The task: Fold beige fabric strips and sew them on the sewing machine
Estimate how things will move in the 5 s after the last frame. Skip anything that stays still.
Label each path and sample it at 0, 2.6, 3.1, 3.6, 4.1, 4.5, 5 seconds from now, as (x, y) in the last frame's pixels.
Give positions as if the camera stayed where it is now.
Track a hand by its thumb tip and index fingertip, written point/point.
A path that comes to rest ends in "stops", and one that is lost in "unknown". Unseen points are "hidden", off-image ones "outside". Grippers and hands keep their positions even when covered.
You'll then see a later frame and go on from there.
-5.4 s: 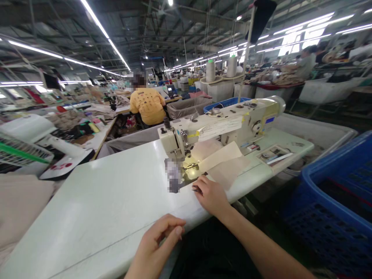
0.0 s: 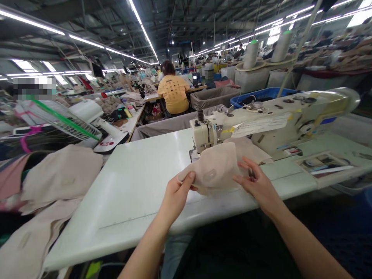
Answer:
beige fabric piece: (215, 168) hidden hidden (196, 199) (193, 185) (192, 189) (194, 191)
small dark thread snips: (251, 174) hidden hidden (236, 212) (231, 182) (223, 187) (226, 192)

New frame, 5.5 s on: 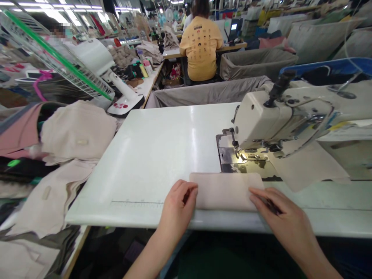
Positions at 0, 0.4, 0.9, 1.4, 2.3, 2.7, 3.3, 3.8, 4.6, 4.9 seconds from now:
beige fabric piece: (226, 191) (225, 191) (226, 192) (227, 191) (226, 191) (224, 189) (224, 188) (223, 188) (227, 178) (228, 165)
small dark thread snips: (271, 206) (271, 206) (273, 208) (273, 207) (272, 205) (272, 202) (272, 199) (269, 197) (251, 195) (245, 194)
left hand: (194, 189)/(198, 190) (194, 188)/(199, 190) (193, 186)/(199, 185) (193, 186)/(199, 184) (193, 185)/(198, 184) (194, 183)/(199, 183) (197, 181)/(199, 183) (197, 181)/(198, 182) (211, 160)/(206, 154) (229, 150)/(232, 142)
right hand: (253, 197)/(250, 195) (253, 197)/(251, 197) (254, 200)/(252, 198) (254, 199)/(252, 198) (252, 197)/(251, 198) (255, 193)/(251, 189) (255, 190)/(251, 194) (255, 188)/(249, 190) (245, 192)/(246, 188) (239, 191)/(239, 182)

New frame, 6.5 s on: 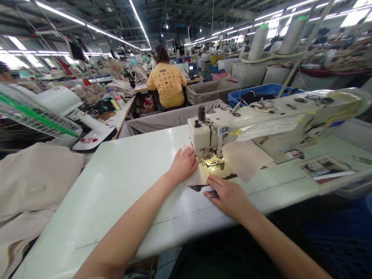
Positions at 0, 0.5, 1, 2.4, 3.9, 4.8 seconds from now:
beige fabric piece: (196, 174) (191, 159) (191, 151) (179, 185) (175, 165) (186, 202)
small dark thread snips: (213, 194) (210, 186) (209, 181) (215, 194) (211, 182) (226, 178)
left hand: (197, 162)/(197, 161) (201, 179)/(204, 180) (198, 170)/(204, 166) (207, 196)/(211, 186) (201, 172)/(204, 166) (181, 176)/(179, 175)
right hand: (208, 192)/(207, 186) (207, 184)/(204, 176) (206, 182)/(204, 173) (215, 193)/(210, 187) (210, 181)/(209, 178) (222, 177)/(217, 169)

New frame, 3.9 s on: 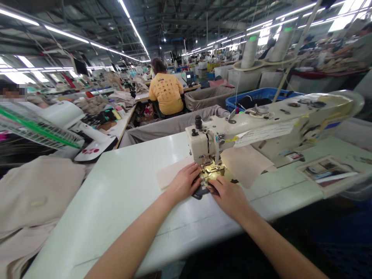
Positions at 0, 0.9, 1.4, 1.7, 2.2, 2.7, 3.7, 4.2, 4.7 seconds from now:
beige fabric piece: (176, 173) (188, 211) (193, 199) (193, 198) (178, 191) (179, 190) (181, 182) (178, 170) (177, 169)
small dark thread snips: (213, 189) (228, 184) (224, 210) (224, 212) (219, 199) (218, 196) (219, 197) (213, 187) (214, 192)
left hand: (202, 179)/(205, 172) (182, 184)/(180, 183) (171, 190)/(167, 192) (186, 196)/(188, 193) (208, 189)/(209, 181) (208, 187)/(208, 179) (209, 196)/(210, 193) (203, 178)/(204, 178) (201, 179)/(205, 172)
right hand: (212, 188)/(210, 184) (224, 183)/(218, 176) (228, 210)/(212, 207) (230, 213)/(213, 209) (225, 197)/(209, 193) (224, 195)/(210, 191) (222, 197)/(210, 189) (212, 185)/(205, 182) (216, 190)/(207, 182)

